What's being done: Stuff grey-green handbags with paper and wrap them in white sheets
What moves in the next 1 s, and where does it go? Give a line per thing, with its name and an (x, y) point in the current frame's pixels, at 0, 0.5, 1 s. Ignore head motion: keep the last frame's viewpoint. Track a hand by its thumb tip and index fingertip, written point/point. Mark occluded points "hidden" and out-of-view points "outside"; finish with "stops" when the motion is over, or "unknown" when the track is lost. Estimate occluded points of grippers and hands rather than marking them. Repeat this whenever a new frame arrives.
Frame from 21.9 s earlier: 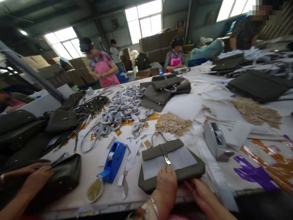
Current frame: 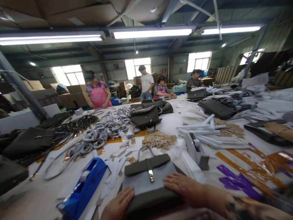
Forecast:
left hand: (126, 205)/(135, 191) (121, 210)/(135, 197) (125, 213)/(138, 196)

